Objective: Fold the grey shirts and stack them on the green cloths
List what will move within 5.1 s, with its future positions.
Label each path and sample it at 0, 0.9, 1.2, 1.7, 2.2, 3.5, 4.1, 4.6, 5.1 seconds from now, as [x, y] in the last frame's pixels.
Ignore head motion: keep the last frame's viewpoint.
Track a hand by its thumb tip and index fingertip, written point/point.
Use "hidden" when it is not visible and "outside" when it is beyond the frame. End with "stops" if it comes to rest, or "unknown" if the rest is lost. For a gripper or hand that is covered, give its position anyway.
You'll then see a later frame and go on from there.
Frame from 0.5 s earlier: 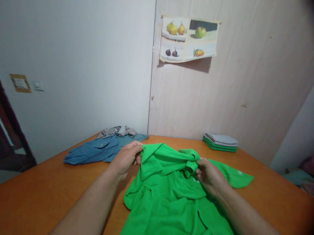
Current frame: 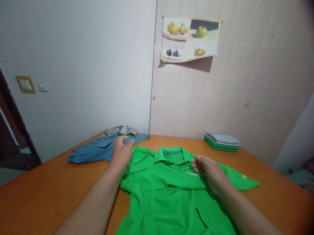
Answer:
green long-sleeved polo shirt: [171, 193] [169, 192] [169, 190] [171, 184] [178, 180] [168, 191] [169, 190] stops
right hand: [197, 158]/[194, 158] [192, 174]/[191, 170] [194, 172]/[194, 172] [194, 173]/[191, 173] [193, 169]/[191, 167] [221, 161]/[220, 161] [219, 162]/[223, 172] [246, 160]/[247, 155] [222, 156]/[217, 153]

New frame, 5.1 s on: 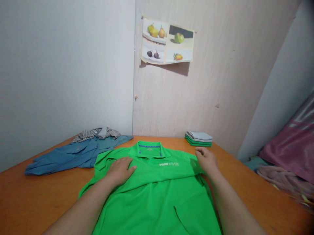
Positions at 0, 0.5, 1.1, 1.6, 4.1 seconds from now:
left hand: [135, 167]/[132, 161] [135, 168]/[132, 161] [137, 170]/[134, 164] [138, 171]/[135, 163] [139, 183]/[137, 173]
right hand: [197, 153]/[194, 150] [180, 169]/[181, 169] [178, 166]/[178, 165] unknown

